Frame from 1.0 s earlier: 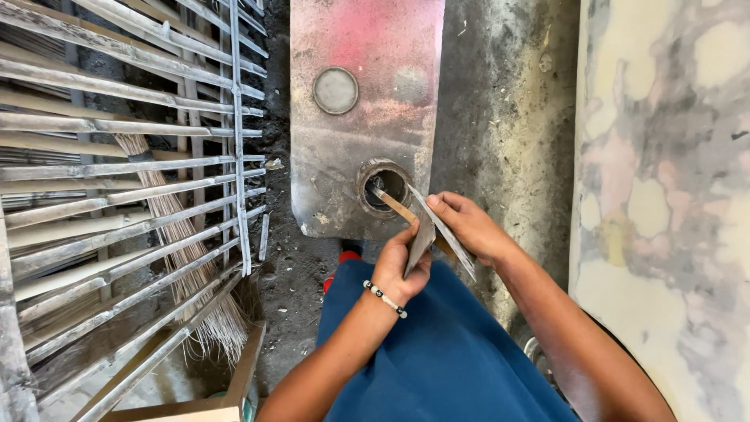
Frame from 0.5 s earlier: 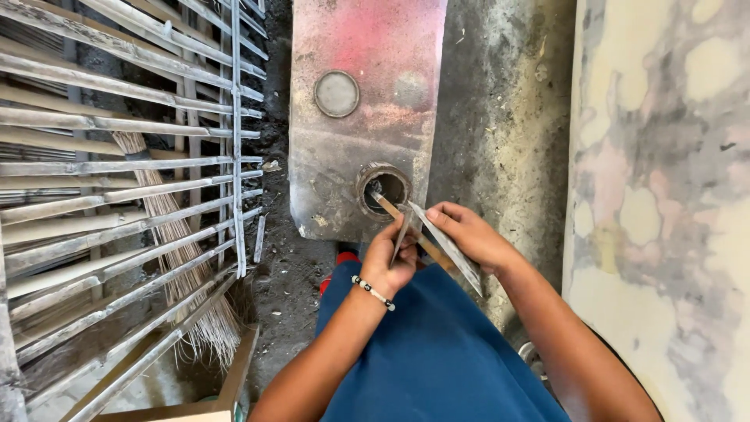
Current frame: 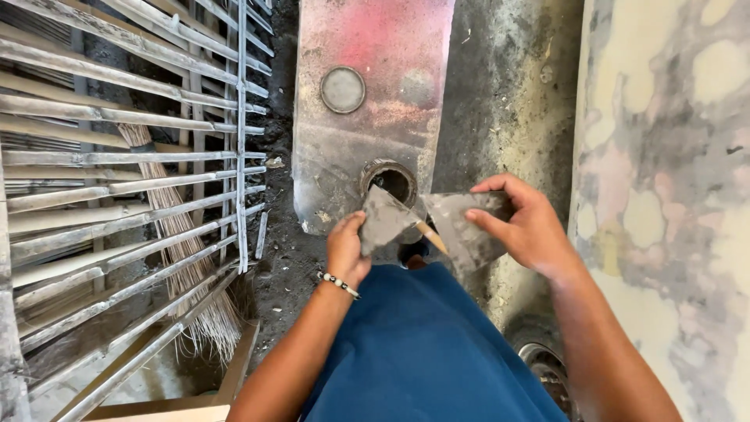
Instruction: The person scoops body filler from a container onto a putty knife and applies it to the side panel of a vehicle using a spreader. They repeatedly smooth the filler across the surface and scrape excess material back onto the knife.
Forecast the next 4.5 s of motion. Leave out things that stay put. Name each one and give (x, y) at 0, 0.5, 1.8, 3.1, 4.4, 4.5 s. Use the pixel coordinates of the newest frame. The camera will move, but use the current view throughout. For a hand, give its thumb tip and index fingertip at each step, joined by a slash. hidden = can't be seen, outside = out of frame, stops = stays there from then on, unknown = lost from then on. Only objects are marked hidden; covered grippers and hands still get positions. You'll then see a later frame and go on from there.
light gray putty knife blade: (384, 219) (382, 215) (368, 241) (376, 225) (366, 207) (363, 205)
dark gray metal spreader: (466, 226) (441, 214) (443, 201) (457, 204) (435, 217) (431, 217)
left hand: (362, 214)/(365, 213) (354, 197)/(358, 191) (356, 227)/(342, 218) (366, 216)/(365, 214) (358, 195)/(360, 195) (358, 195)/(359, 195)
right hand: (468, 215)/(474, 198) (467, 236)/(447, 219) (426, 183)/(440, 182) (497, 201)/(480, 186) (456, 216)/(449, 208) (449, 216)/(443, 208)

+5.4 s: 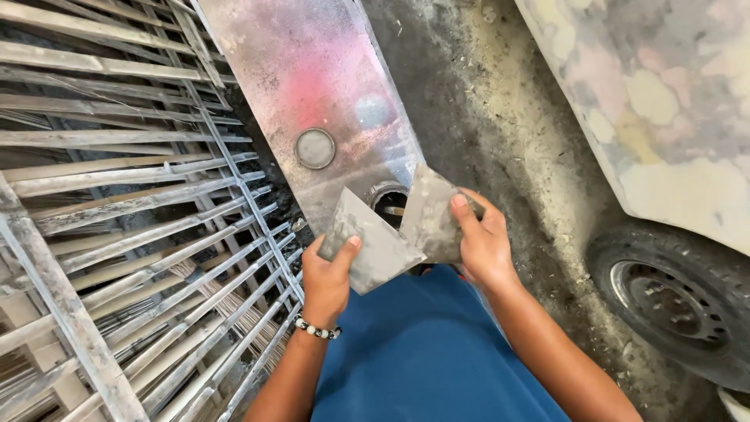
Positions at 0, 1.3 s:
dark gray metal spreader: (436, 216) (423, 236)
right hand: (457, 199)/(444, 196) (434, 219)/(427, 215)

